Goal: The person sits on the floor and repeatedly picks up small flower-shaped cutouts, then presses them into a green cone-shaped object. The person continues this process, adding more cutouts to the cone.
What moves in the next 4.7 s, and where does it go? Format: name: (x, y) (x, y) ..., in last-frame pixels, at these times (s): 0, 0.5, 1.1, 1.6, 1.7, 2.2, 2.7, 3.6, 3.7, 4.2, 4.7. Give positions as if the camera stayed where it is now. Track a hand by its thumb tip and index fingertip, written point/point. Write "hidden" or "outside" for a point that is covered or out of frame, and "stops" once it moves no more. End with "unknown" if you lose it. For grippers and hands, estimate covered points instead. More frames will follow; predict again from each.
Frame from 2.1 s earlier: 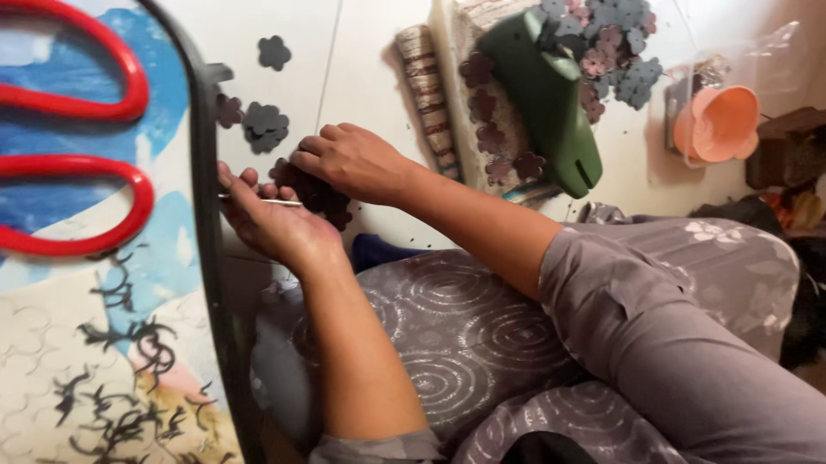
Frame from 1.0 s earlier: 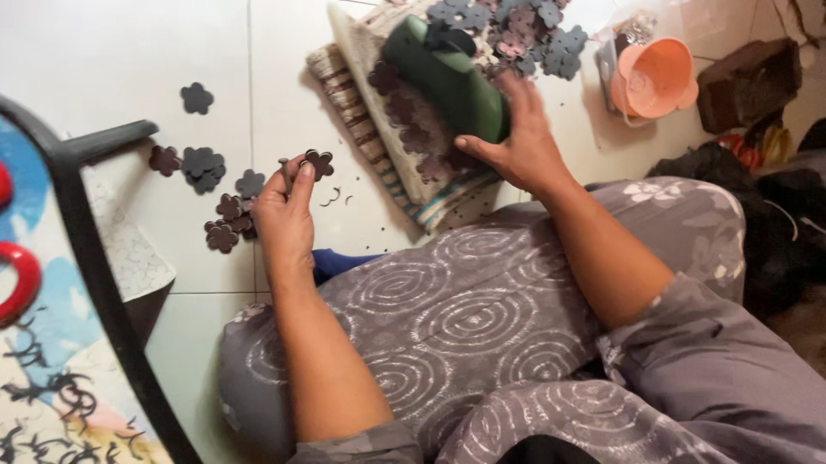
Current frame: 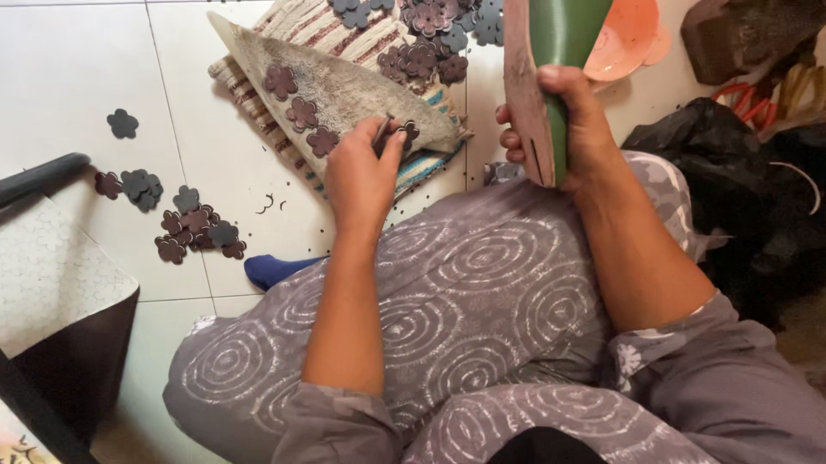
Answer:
green plastic shoe last: (552, 71) (524, 82) (562, 80) (554, 84) (554, 83) (518, 62) (445, 112) (484, 53) (567, 74) (466, 120) (486, 130)
long metal nail: (382, 131) (333, 134) (364, 128) (374, 128) (376, 128) (391, 133) (400, 133) (415, 133) (417, 133) (402, 131) (388, 129)
left hand: (399, 136)/(389, 128) (348, 126)/(343, 113) (374, 125)/(366, 118) (385, 124)/(381, 120) (388, 125)/(385, 122) (403, 132)/(404, 121) (412, 134)/(406, 117) (418, 137)/(414, 122) (417, 138)/(412, 120) (414, 143)/(413, 131) (399, 130)/(398, 121)
right hand: (549, 76)/(506, 87) (541, 107)/(486, 105) (591, 52)/(518, 67) (580, 56)/(508, 74) (579, 57)/(508, 74) (508, 136)/(525, 79) (498, 184)/(500, 87) (520, 193)/(518, 110) (510, 199)/(499, 154) (502, 188)/(491, 96) (540, 177)/(526, 81)

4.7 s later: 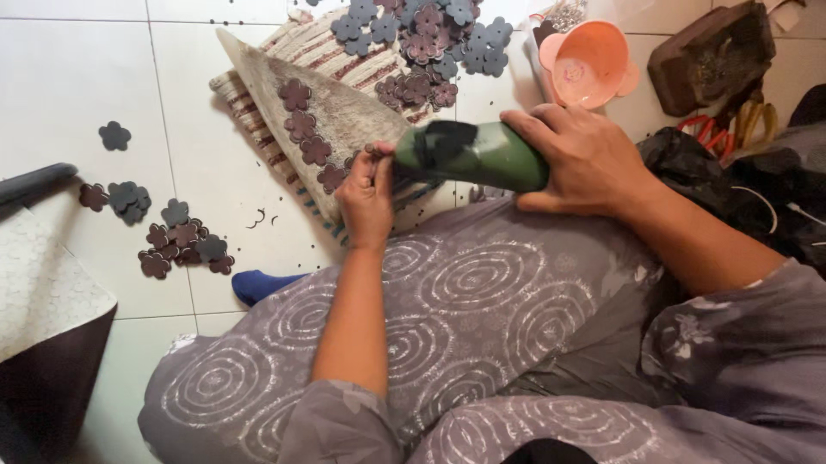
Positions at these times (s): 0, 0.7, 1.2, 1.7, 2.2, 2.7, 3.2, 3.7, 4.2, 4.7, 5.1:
green plastic shoe last: (471, 155) (490, 106) (482, 123) (465, 120) (382, 166) (602, 85) (402, 131) (424, 157) (428, 146) (451, 107) (449, 112)
long metal nail: (376, 151) (322, 163) (337, 161) (348, 158) (356, 153) (364, 149) (351, 146) (339, 144) (264, 162) (296, 169) (303, 167)
left hand: (387, 152)/(386, 144) (331, 160)/(329, 150) (347, 161)/(346, 152) (356, 160)/(358, 153) (364, 162)/(361, 151) (368, 154)/(359, 137) (370, 158)/(365, 144) (351, 148)/(349, 136) (270, 164)/(267, 151) (304, 167)/(303, 157) (314, 168)/(316, 161)
right hand: (521, 200)/(508, 112) (525, 171)/(522, 101) (521, 178)/(518, 105) (509, 183)/(501, 97) (433, 225)/(429, 134) (457, 230)/(460, 120) (441, 224)/(433, 139) (467, 215)/(460, 132) (469, 205)/(469, 136) (479, 173)/(485, 124) (477, 179)/(483, 130)

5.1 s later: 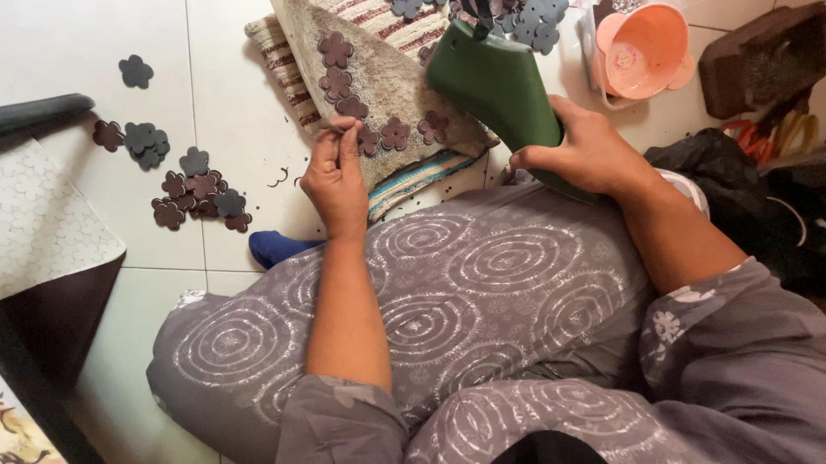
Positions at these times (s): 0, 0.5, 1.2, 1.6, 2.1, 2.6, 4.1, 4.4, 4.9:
green plastic shoe last: (501, 88) (719, 80) (481, 106) (517, 83) (440, 142) (452, 109) (496, 75) (496, 78) (484, 83)
long metal nail: (339, 130) (369, 125) (375, 119) (373, 121) (350, 123) (298, 122) (345, 162) (325, 153) (339, 158)
brown flower cutout: (368, 140) (368, 140) (368, 140) (368, 140) (368, 140) (368, 140) (376, 171) stops
left hand: (351, 132)/(353, 125) (374, 132)/(365, 112) (377, 127)/(368, 112) (376, 125)/(366, 106) (359, 124)/(357, 111) (302, 116)/(303, 104) (366, 171)/(347, 167) (339, 153)/(335, 137) (349, 158)/(345, 150)
right hand: (521, 162)/(532, 112) (599, 195)/(602, 51) (460, 211)/(456, 132) (458, 216)/(465, 125) (477, 206)/(482, 112) (490, 185)/(492, 123) (507, 137)/(505, 121) (507, 134)/(501, 120) (499, 142)/(498, 122)

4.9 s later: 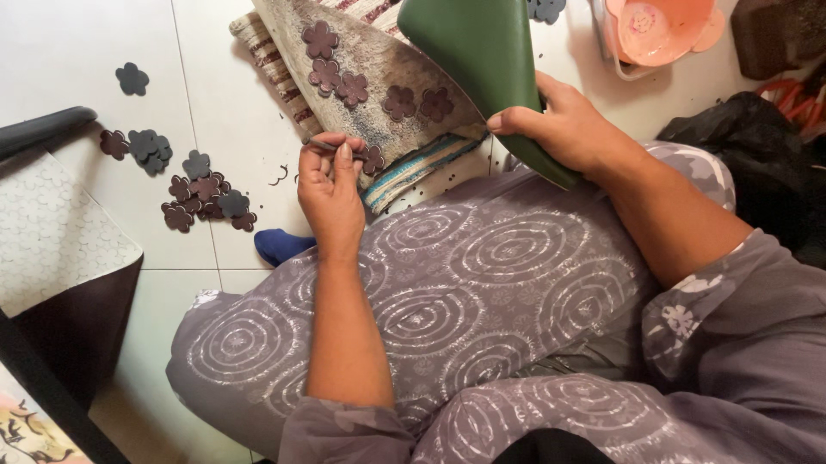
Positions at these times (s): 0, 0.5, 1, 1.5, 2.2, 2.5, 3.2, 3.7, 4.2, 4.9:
green plastic shoe last: (480, 58) (476, 66) (697, 77) (578, 51) (450, 154) (458, 134) (538, 36) (527, 45) (519, 54) (510, 55)
long metal nail: (336, 148) (350, 150) (373, 142) (383, 138) (358, 135) (321, 153) (358, 138) (348, 134) (355, 132) (379, 142)
brown flower cutout: (372, 160) (372, 160) (372, 160) (372, 160) (372, 160) (372, 160) (392, 143) stops
left hand: (346, 148)/(342, 140) (363, 154)/(365, 146) (377, 150)/(373, 135) (383, 149)/(378, 133) (367, 138)/(369, 128) (325, 143)/(330, 131) (379, 143)/(375, 141) (354, 131)/(354, 118) (363, 132)/(363, 125) (389, 143)/(387, 133)
right hand: (498, 121)/(499, 99) (498, 128)/(496, 100) (548, 260)/(522, 132) (491, 248)/(486, 163) (506, 208)/(491, 114) (514, 202)/(497, 114) (541, 107)/(541, 81) (533, 113)/(532, 83) (527, 121)/(524, 73) (526, 127)/(522, 84)

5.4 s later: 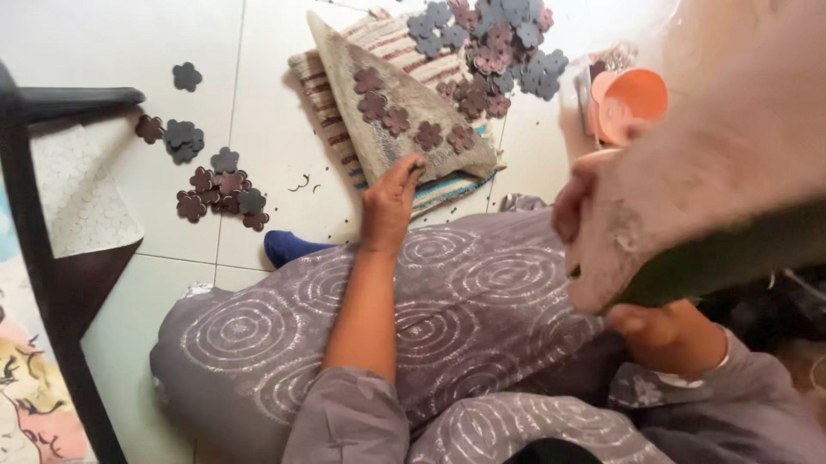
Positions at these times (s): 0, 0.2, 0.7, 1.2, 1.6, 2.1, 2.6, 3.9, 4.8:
green plastic shoe last: (703, 200) (452, 165) (661, 168) (481, 177) (480, 174) (471, 191) (539, 129) (576, 106) (588, 100)
long metal nail: (418, 165) (421, 164) (427, 163) (397, 157) (340, 162) (381, 158) (380, 171) (442, 94) (408, 110)
brown flower cutout with grey back: (429, 135) (429, 135) (429, 135) (429, 135) (429, 135) (429, 135) (429, 135) (509, 80) hidden
left hand: (420, 171)/(417, 156) (419, 167)/(418, 149) (427, 171)/(424, 152) (407, 162)/(409, 153) (336, 161)/(340, 150) (392, 162)/(393, 154) (397, 188)/(381, 166) (469, 101)/(453, 84) (431, 108)/(410, 106)
right hand: (613, 311)/(590, 169) (481, 241)/(495, 157) (497, 254)/(514, 180) (518, 241)/(524, 154) (514, 243)/(518, 161) (505, 250)/(507, 166) (538, 200)/(547, 147) (562, 153)/(558, 150) (575, 142)/(567, 134)

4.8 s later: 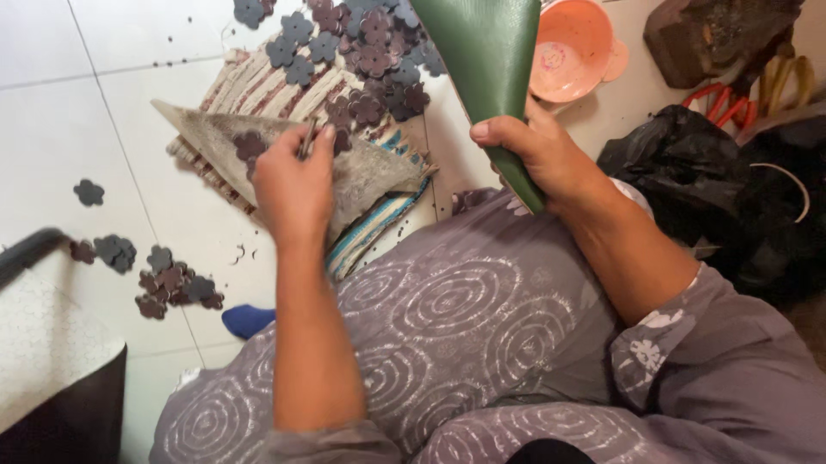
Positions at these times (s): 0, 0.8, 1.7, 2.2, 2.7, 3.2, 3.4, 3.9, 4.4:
green plastic shoe last: (488, 67) (471, 97) (459, 110) (447, 113) (505, 111) (352, 183) (524, 142) (404, 181) (397, 188)
long metal nail: (307, 138) (285, 200) (294, 206) (314, 208) (334, 194) (341, 182) (344, 177) (324, 184) hidden
left hand: (329, 129)/(312, 130) (299, 200)/(294, 190) (305, 202)/(301, 200) (324, 210)/(318, 199) (335, 197)/(325, 182) (346, 187)/(335, 169) (348, 188)/(335, 170) (330, 188)/(325, 177) (280, 202)/(274, 186)
right hand: (484, 126)/(483, 109) (469, 141)/(471, 122) (459, 159)/(456, 123) (456, 169)/(456, 126) (461, 279)/(451, 164) (425, 270)/(411, 169) (427, 314)/(402, 200) (461, 243)/(439, 147) (453, 246)/(432, 161)

